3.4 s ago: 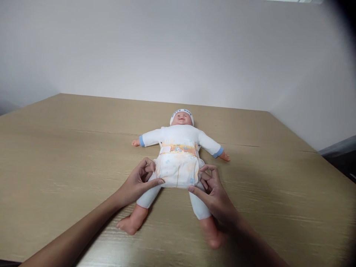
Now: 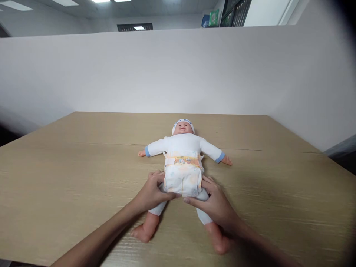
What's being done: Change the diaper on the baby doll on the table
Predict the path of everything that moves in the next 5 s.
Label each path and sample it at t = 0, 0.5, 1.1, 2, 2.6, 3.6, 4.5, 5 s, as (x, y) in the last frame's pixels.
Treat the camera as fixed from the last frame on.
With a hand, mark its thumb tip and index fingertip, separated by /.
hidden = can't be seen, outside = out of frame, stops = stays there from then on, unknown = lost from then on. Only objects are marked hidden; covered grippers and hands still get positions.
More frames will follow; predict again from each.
left hand: (178, 196)/(174, 190) (177, 196)/(177, 188) (174, 197)/(177, 184) (176, 198)/(180, 187) (172, 195)/(178, 183) (169, 179)/(167, 178) (166, 175)/(164, 177) (167, 174)/(165, 176)
right hand: (185, 197)/(185, 184) (189, 194)/(187, 185) (192, 195)/(191, 187) (192, 197)/(191, 189) (195, 196)/(193, 189) (203, 182)/(197, 179) (203, 179)/(203, 181) (203, 178)/(206, 182)

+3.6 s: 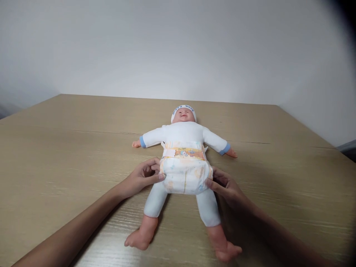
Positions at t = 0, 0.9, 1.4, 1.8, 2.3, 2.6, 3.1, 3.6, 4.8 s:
left hand: (165, 175)/(164, 174) (163, 170)/(160, 173) (164, 170)/(161, 171) (158, 159)/(160, 159) (160, 161)/(173, 151) (157, 144)/(159, 137) (159, 149)/(151, 145) (164, 154)/(157, 153) (160, 154)/(152, 149)
right hand: (206, 180)/(199, 175) (206, 176)/(205, 177) (206, 175)/(209, 179) (215, 167)/(211, 162) (212, 170)/(202, 154) (219, 152)/(219, 139) (210, 154)/(216, 151) (208, 155)/(215, 153) (211, 154)/(216, 156)

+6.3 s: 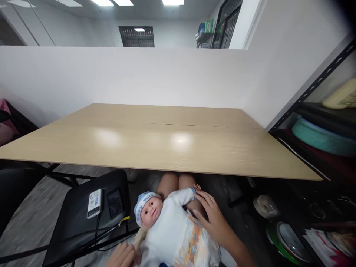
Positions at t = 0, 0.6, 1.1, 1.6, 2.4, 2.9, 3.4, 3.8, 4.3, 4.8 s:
baby doll in white outfit: (172, 234) (175, 217) (171, 215) (171, 224) (170, 229) (172, 229) (176, 229) (167, 232) (160, 236) (156, 234)
white diaper with orange print: (197, 247) hidden hidden (197, 231) (194, 249) (208, 256) (223, 265) (225, 249) (206, 237) (202, 212)

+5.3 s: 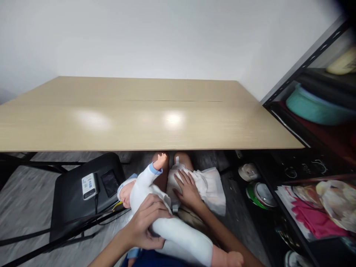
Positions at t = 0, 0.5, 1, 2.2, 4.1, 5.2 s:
baby doll in white outfit: (153, 209) (153, 211) (150, 213) (156, 211) (179, 143) (172, 108)
white diaper with orange print: (197, 189) (196, 183) (194, 180) (194, 180) (181, 159) (181, 159)
left hand: (164, 232)/(173, 219) (165, 232)/(175, 220) (164, 231)/(174, 219) (174, 229)/(183, 213) (163, 128)/(172, 127) (168, 96)/(170, 97)
right hand: (174, 189)/(174, 175) (172, 187)/(172, 174) (175, 180)/(173, 171) (183, 176)/(185, 164) unknown

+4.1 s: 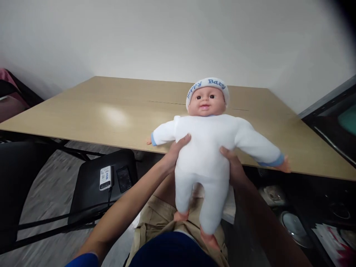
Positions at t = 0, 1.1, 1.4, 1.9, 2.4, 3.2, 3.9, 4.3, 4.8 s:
baby doll in white outfit: (204, 154) (195, 111) (194, 108) (194, 106) (194, 104) (195, 101) stops
left hand: (189, 135)/(196, 135) (192, 101)/(193, 101) (191, 97)/(192, 99) stops

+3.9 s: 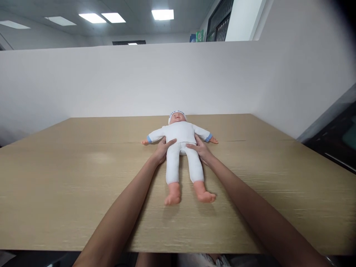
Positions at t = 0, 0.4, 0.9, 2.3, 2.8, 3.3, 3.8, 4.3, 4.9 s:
white diaper with orange print: (200, 260) (200, 260) (200, 260) (200, 260) outside outside (196, 264) outside outside
left hand: (177, 139)/(176, 135) (177, 138)/(176, 135) (176, 142)/(175, 137) outside outside outside outside outside outside
right hand: (187, 145)/(189, 132) (188, 142)/(189, 131) (189, 143)/(192, 131) outside outside/(216, 264) outside (254, 242)/(247, 231) outside/(209, 250) outside/(177, 238)

